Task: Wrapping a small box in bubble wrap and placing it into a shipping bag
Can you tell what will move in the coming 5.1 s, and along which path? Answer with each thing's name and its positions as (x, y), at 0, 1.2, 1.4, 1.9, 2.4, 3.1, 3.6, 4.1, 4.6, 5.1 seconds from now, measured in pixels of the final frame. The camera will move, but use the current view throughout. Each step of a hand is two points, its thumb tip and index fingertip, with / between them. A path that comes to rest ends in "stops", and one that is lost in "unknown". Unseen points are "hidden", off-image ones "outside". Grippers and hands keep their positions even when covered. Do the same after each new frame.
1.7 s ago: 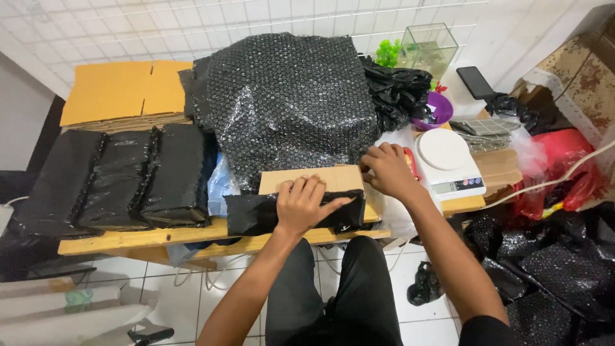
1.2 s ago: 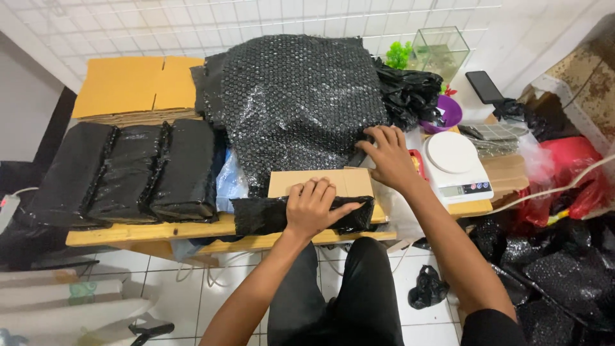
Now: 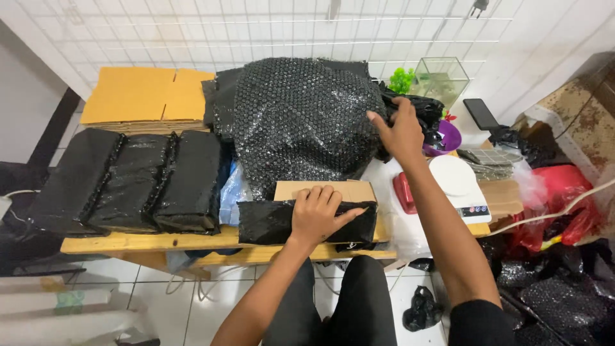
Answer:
small brown cardboard box: (324, 195) (325, 196) (326, 195) (326, 193) (327, 194) (326, 193) (326, 194) (327, 201) (327, 203) (325, 181)
left hand: (362, 212)/(333, 201) (363, 216)/(335, 198) (366, 214)/(336, 203) (365, 212)/(335, 204) (365, 214)/(335, 202) (364, 214)/(335, 200) (365, 214)/(335, 201) (364, 227)/(339, 206) (363, 228)/(339, 207) (362, 190)/(335, 183)
right hand: (370, 114)/(395, 101) (371, 72)/(378, 63) (371, 91)/(374, 57) (374, 76)/(369, 53) (374, 65)/(369, 46) (380, 67)/(367, 48) (377, 58)/(375, 50) (386, 165)/(373, 151) (351, 166)/(349, 162) (349, 152)/(346, 140)

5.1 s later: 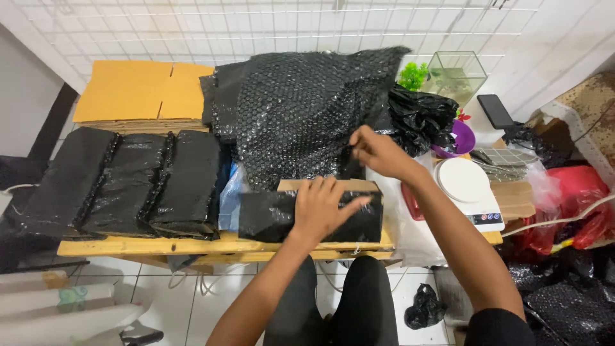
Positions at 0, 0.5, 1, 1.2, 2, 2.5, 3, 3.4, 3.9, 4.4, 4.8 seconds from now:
black bubble wrap sheet: (310, 139) (312, 136) (307, 140) (308, 140) (302, 141) (304, 138) (304, 139) (302, 142) (302, 142) (299, 135) (296, 138)
left hand: (369, 202)/(340, 192) (366, 181)/(337, 178) (367, 177)/(338, 177) (371, 177)/(340, 178) (370, 178)/(346, 176) (369, 176)/(340, 181) (369, 176)/(339, 179) (368, 177)/(341, 182) (368, 178)/(338, 184) (367, 179)/(338, 182) (366, 179)/(340, 178)
right hand: (355, 156)/(352, 144) (359, 148)/(367, 135) (361, 142)/(367, 144) (358, 142)/(365, 138) (352, 59)/(370, 46) (383, 60)/(363, 48) (362, 54)/(391, 34) (374, 48)/(382, 37) (370, 45)/(357, 63) (355, 43)/(365, 54) (354, 63)/(361, 66)

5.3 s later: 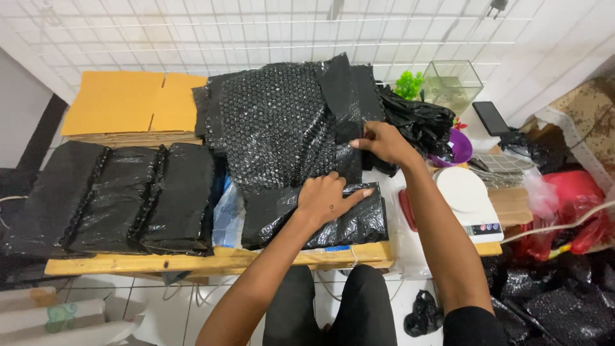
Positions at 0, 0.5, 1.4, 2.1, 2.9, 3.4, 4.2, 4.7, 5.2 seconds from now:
black bubble wrap sheet: (298, 152) (311, 152) (308, 156) (311, 156) (313, 156) (307, 156) (310, 159) stops
left hand: (367, 192)/(341, 191) (378, 203)/(348, 197) (377, 211)/(344, 203) (378, 201)/(349, 190) (383, 199)/(348, 197) (380, 202)/(347, 198) (381, 200)/(350, 198) (360, 178)/(347, 198) (304, 202)/(298, 194)
right hand: (353, 144)/(364, 139) (370, 142)/(376, 140) (370, 181)/(377, 180) (378, 181)/(376, 176) (371, 145)/(378, 137) (359, 98)/(367, 100) (372, 93)/(383, 86) (367, 176)/(361, 177) (365, 178)/(362, 181)

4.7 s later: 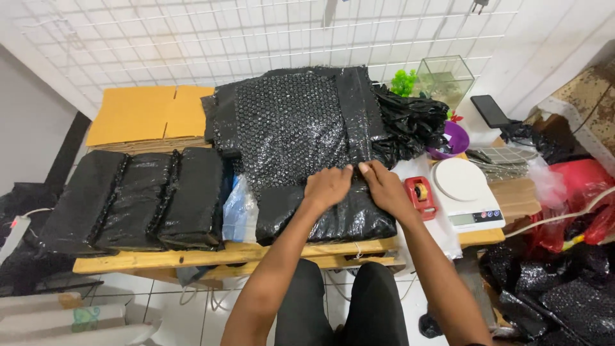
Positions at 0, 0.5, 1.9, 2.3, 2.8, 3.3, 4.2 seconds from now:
black bubble wrap sheet: (309, 156) (308, 159) (301, 165) (301, 165) (299, 167) (303, 165) (306, 164)
left hand: (356, 170)/(346, 191) (303, 193)/(297, 187) (290, 195)/(292, 186) (293, 197)/(294, 186) (273, 230)/(247, 189) (271, 237)/(255, 203) (268, 212)/(265, 195)
right hand: (362, 168)/(358, 169) (361, 170)/(359, 174) (292, 208)/(291, 193) (293, 206)/(291, 191) (289, 204)/(293, 197) (292, 196)/(294, 192) (302, 188)/(303, 187)

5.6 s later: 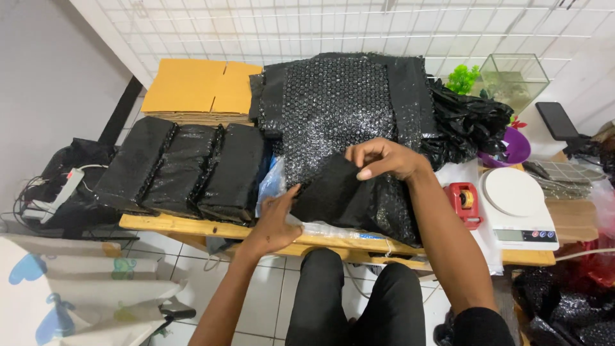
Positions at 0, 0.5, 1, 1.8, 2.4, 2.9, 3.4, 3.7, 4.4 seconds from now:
left hand: (299, 235)/(296, 187) (306, 208)/(295, 207) (298, 194)/(297, 184) (297, 191)/(301, 184) (311, 163)/(318, 153) (317, 174)/(320, 153) (319, 161)/(324, 163) (276, 169)/(284, 168) (315, 217)/(323, 206)
right hand: (358, 177)/(360, 168) (372, 166)/(374, 161) (343, 160)/(346, 158) (330, 173)/(333, 172) (331, 181)/(333, 179) (328, 184)/(328, 184) (324, 184)/(324, 186) (326, 181)/(327, 183) (345, 186)/(330, 169)

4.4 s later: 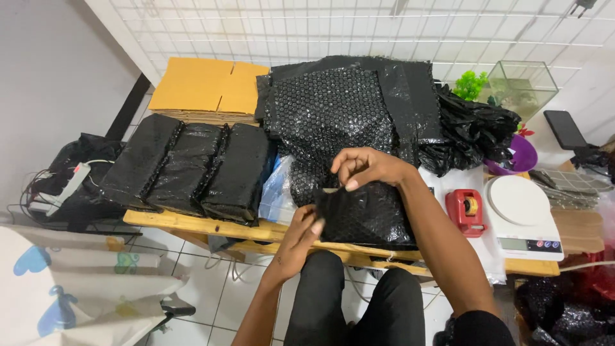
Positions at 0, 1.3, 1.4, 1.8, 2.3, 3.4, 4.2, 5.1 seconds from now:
small brown cardboard box: hidden (325, 196) (324, 196) hidden hidden hidden hidden (345, 177)
black bubble wrap sheet: (344, 159) (343, 158) (343, 158) (342, 159) (342, 157) (342, 157) (343, 158) (360, 159)
left hand: (317, 219)/(326, 209) (331, 214)/(327, 220) (328, 213)/(328, 222) (324, 213)/(319, 205) (321, 212)/(318, 204) (322, 194)/(323, 191) (331, 212)/(321, 202) (346, 203)/(340, 186)
right hand: (348, 189)/(333, 171) (333, 189)/(335, 180) (333, 189)/(336, 180) (330, 188)/(330, 178) (327, 189)/(330, 179) (319, 192)/(322, 178) (315, 187)/(326, 191) (341, 194)/(339, 191)

